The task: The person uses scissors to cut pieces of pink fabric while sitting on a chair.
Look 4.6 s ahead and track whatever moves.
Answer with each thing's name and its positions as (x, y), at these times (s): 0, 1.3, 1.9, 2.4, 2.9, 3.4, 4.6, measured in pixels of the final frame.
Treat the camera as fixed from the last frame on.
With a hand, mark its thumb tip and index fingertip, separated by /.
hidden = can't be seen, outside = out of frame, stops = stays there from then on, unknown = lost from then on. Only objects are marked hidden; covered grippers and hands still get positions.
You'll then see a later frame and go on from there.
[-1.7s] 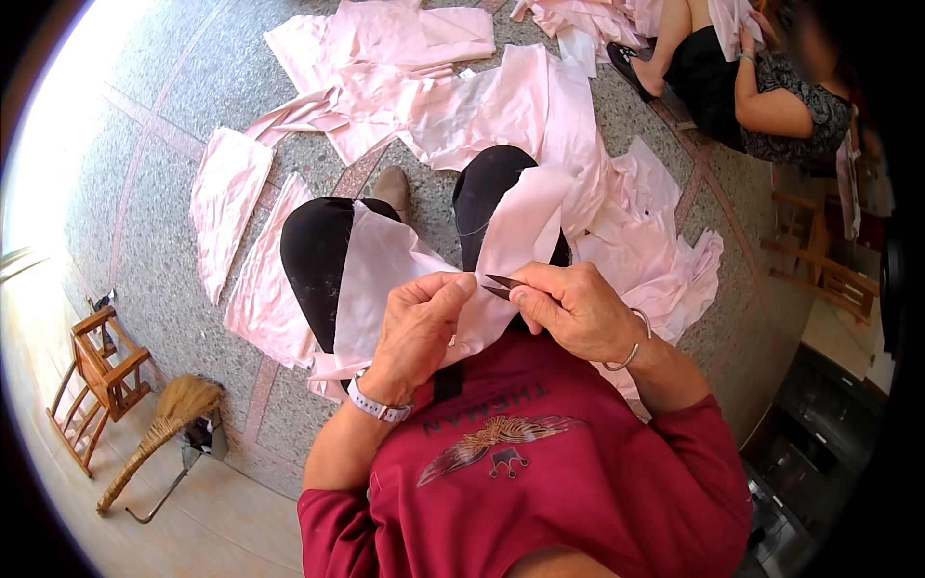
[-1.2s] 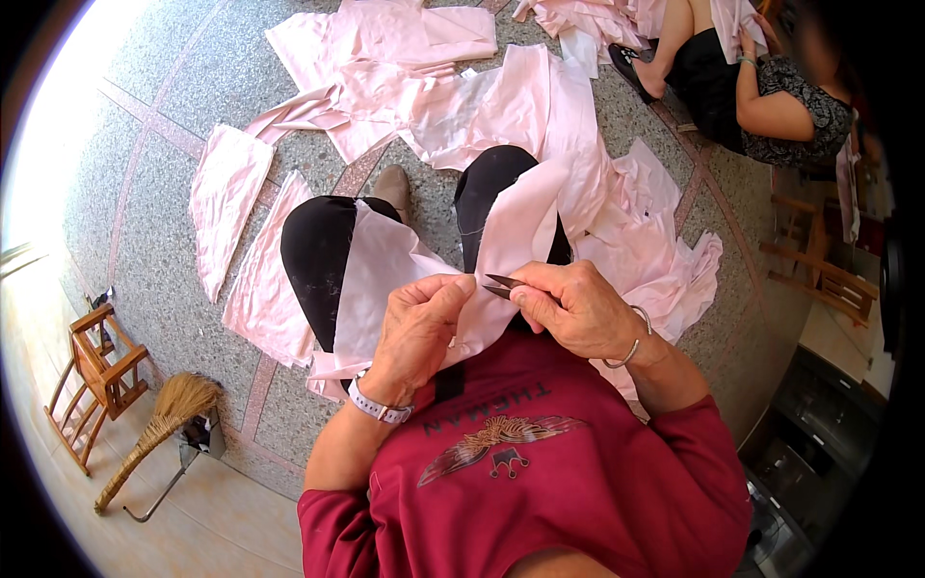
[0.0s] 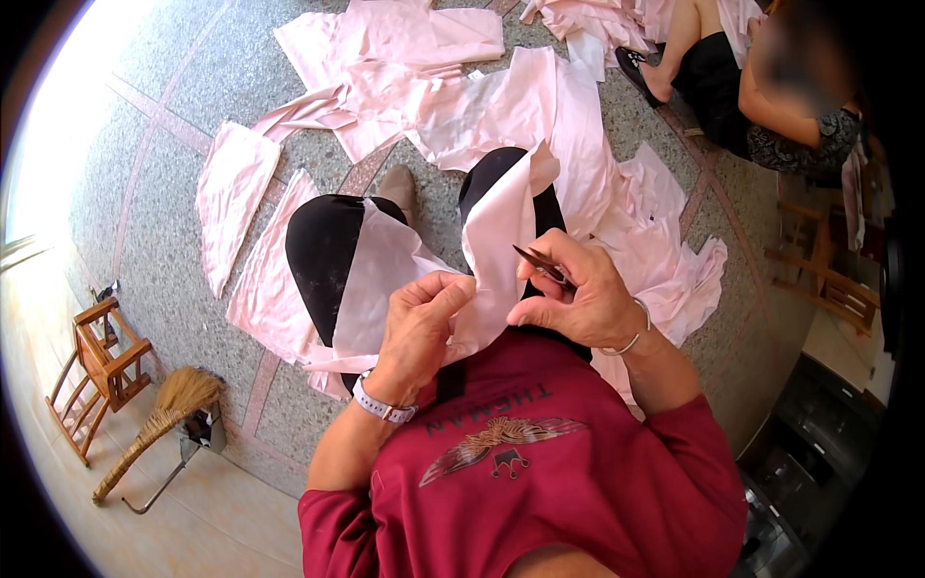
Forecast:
small thread snips: (543, 266) (548, 205) (651, 202) (516, 281) (522, 284) (522, 285) (508, 290)
pink fabric piece: (470, 282) (459, 267) (500, 279) (495, 263) (490, 271) (490, 270) (491, 262)
left hand: (467, 279)/(476, 288) (446, 288)/(454, 293) (480, 302)/(479, 308) (482, 275)/(488, 277) (474, 281)/(489, 284) (473, 281)/(488, 284) (485, 284)/(494, 285)
right hand: (510, 327)/(529, 275) (530, 224)/(527, 214) (618, 207)/(616, 203) (528, 282)/(521, 278) (523, 290)/(513, 277) (524, 292)/(514, 280) (518, 316)/(522, 321)

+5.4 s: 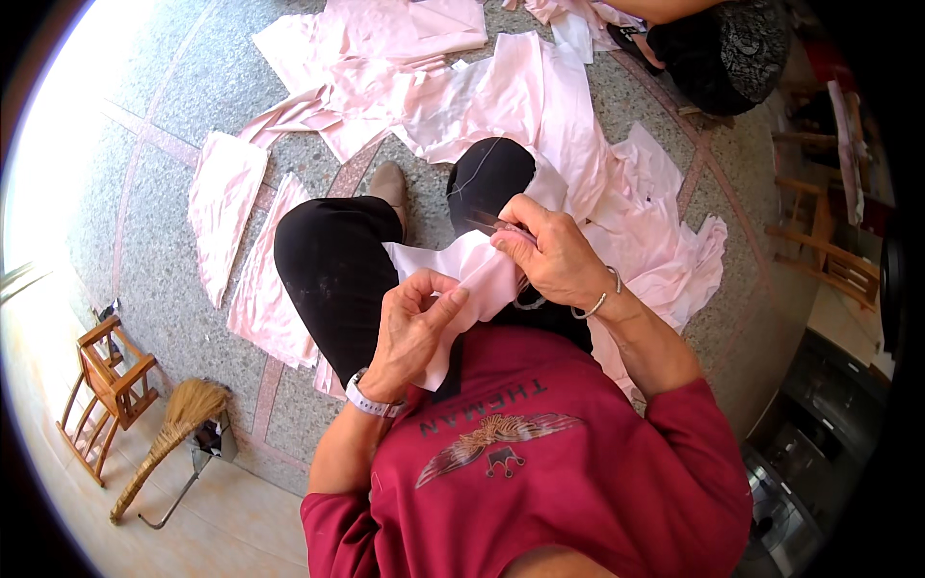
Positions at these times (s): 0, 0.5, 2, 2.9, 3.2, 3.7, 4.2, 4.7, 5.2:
small thread snips: (506, 228) (509, 230) (512, 281) (509, 280) (500, 283) (529, 256) (511, 264) (534, 236) (491, 386)
pink fabric piece: (477, 275) (479, 271) (477, 277) (477, 277) (474, 272) (480, 276) (479, 270) (481, 267) (496, 260)
left hand: (464, 290)/(463, 290) (476, 281)/(477, 284) (461, 284)/(478, 285) (463, 284)/(479, 285) (467, 287)/(480, 289) (461, 284)/(477, 284) (472, 283)/(484, 286) (483, 276)/(488, 282) (466, 277)/(472, 281)
right hand: (498, 237)/(507, 227) (507, 241)/(514, 231) (515, 290)/(509, 281) (510, 289)/(507, 285) (504, 289)/(507, 300) (505, 307)/(517, 271) (497, 273)/(501, 259) (513, 256)/(516, 245) (488, 378)/(477, 371)

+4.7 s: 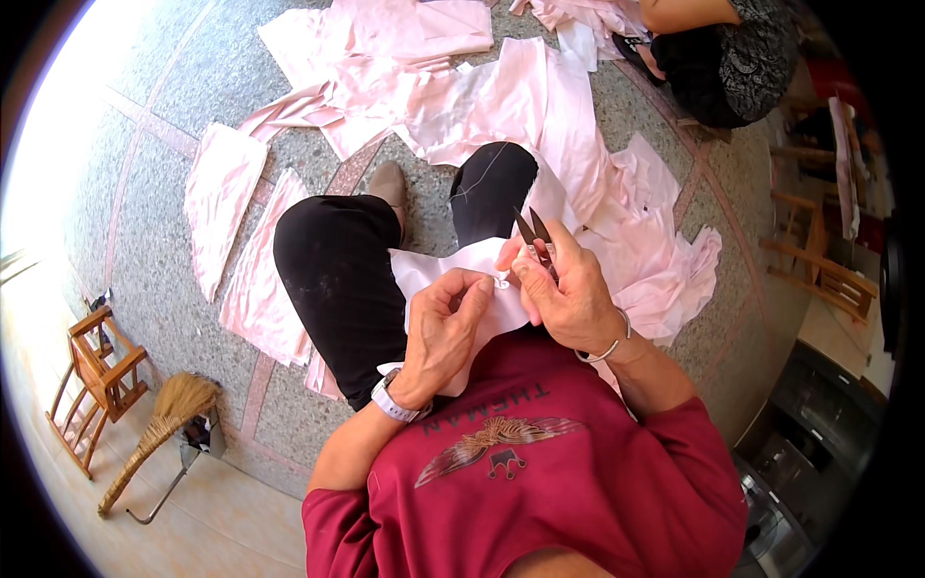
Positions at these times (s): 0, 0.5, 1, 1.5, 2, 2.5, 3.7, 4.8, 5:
small thread snips: (539, 243) (495, 392) (574, 200) (644, 202) (552, 218) (501, 299) (496, 303) (531, 267) (517, 256)
pink fabric piece: (484, 272) (499, 266) (503, 268) (518, 262) (489, 260) (483, 260) (492, 253) (475, 263) (473, 263)
left hand: (485, 281)/(490, 287) (469, 281)/(474, 286) (484, 293)/(471, 295) (477, 290)/(471, 300) (459, 279)/(466, 283) (458, 288)/(471, 292) (472, 301)/(478, 303) (453, 297)/(459, 307) (454, 295)/(460, 303)
right hand: (518, 262)/(521, 252) (491, 383)/(482, 376) (562, 209)/(562, 202) (622, 206)/(621, 197) (553, 233)/(536, 229) (505, 307)/(503, 317) (498, 319)/(503, 337) (519, 277)/(513, 261) (513, 262)/(504, 245)

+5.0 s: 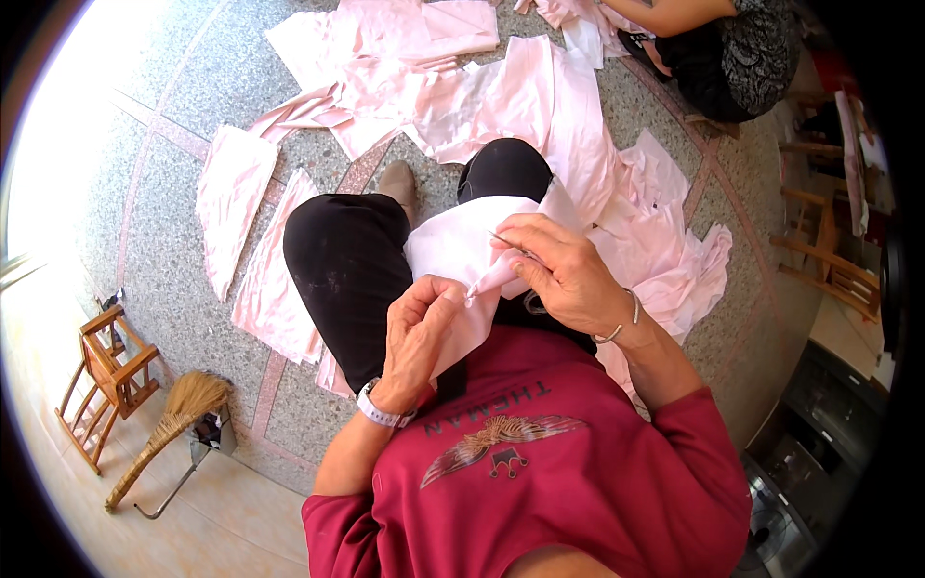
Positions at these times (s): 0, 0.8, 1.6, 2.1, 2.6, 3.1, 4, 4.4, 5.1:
small thread snips: (520, 250) (526, 263) (505, 295) (506, 290) (555, 302) (497, 264) (510, 250) (546, 221) (496, 268)
left hand: (459, 289)/(465, 298) (472, 290)/(482, 287) (466, 288)/(482, 289) (471, 294)/(484, 292) (484, 302)/(485, 300) (486, 302)/(486, 299) (488, 302)/(488, 299) (485, 301)/(486, 300) (473, 311)/(460, 297)
right hand: (516, 256)/(507, 240) (523, 272)/(513, 253) (514, 304)/(507, 305) (507, 299)/(499, 312) (559, 304)/(550, 323) (487, 284)/(487, 270) (491, 270)/(509, 274) (524, 233)/(537, 238) (497, 284)/(495, 281)

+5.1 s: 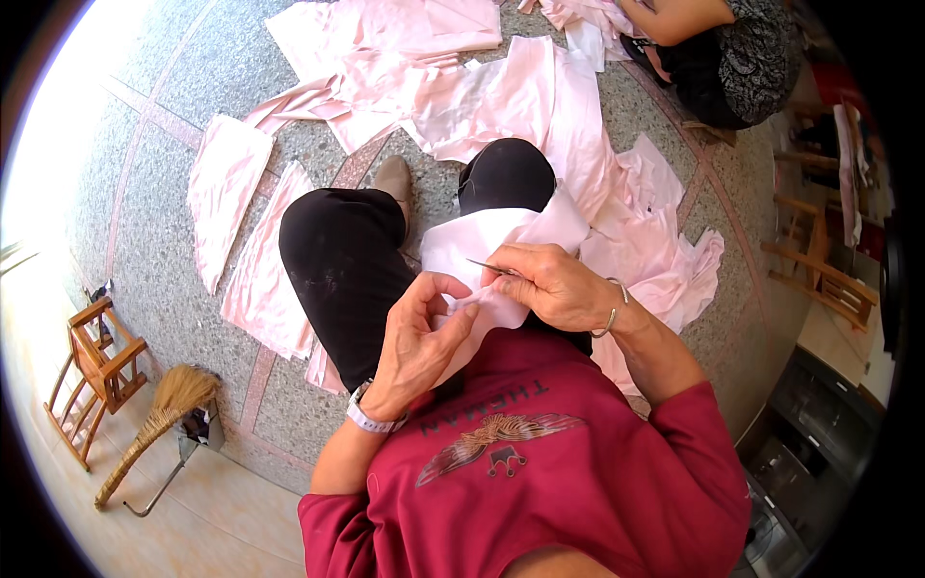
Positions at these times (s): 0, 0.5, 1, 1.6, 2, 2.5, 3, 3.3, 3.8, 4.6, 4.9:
small thread snips: (499, 269) (533, 245) (558, 225) (492, 291) (492, 291) (492, 293) (492, 294) (491, 293) (487, 288) (538, 238) (515, 245)
left hand: (474, 311)/(461, 296) (459, 299)/(459, 305) (453, 281)/(455, 286) (447, 289)/(451, 293) unknown
right hand: (500, 285)/(497, 281) (530, 256)/(530, 248) (541, 229)/(542, 215) (498, 300)/(490, 303) (499, 303)/(498, 306) (498, 307)/(491, 300) (495, 303)/(499, 306) (495, 307)/(496, 305) (492, 294)/(492, 317) (521, 259)/(513, 253) (500, 271)/(486, 254)

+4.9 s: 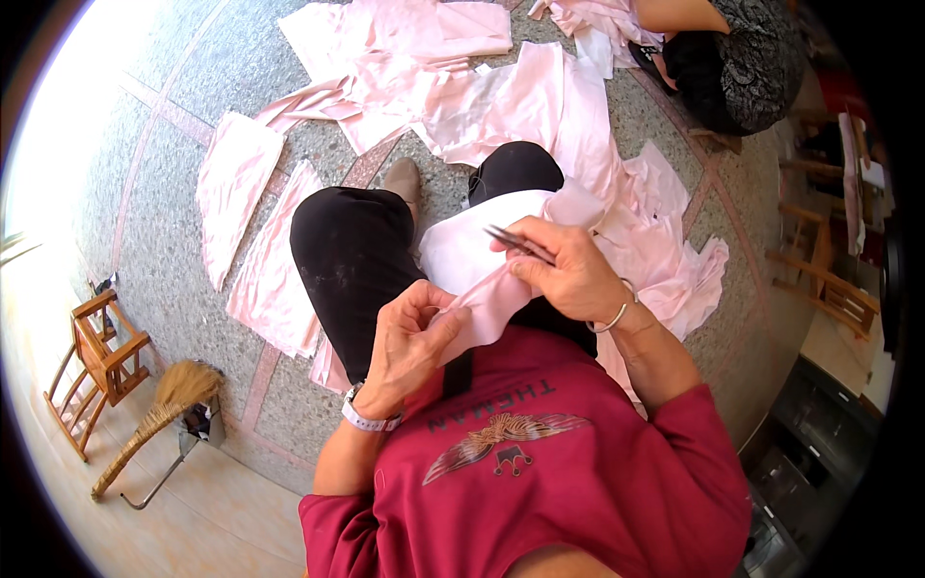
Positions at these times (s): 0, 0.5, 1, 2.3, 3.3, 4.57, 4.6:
small thread snips: (523, 246) (524, 260) (510, 289) (500, 286) (517, 242) (483, 291) (483, 292)
pink fabric piece: (484, 267) (485, 259) (500, 252) (499, 247) (486, 257) stops
left hand: (463, 309)/(457, 306) (480, 296)/(482, 293) (465, 284)/(481, 285) (478, 300)/(477, 301) (468, 302)/(466, 300) (440, 292)/(455, 289) (440, 292)/(456, 289)
right hand: (509, 270)/(495, 254) (514, 280)/(502, 265) (513, 298)/(507, 302) (506, 293)/(505, 312) (510, 258)/(505, 235) (493, 302)/(480, 291) (493, 302)/(480, 291)

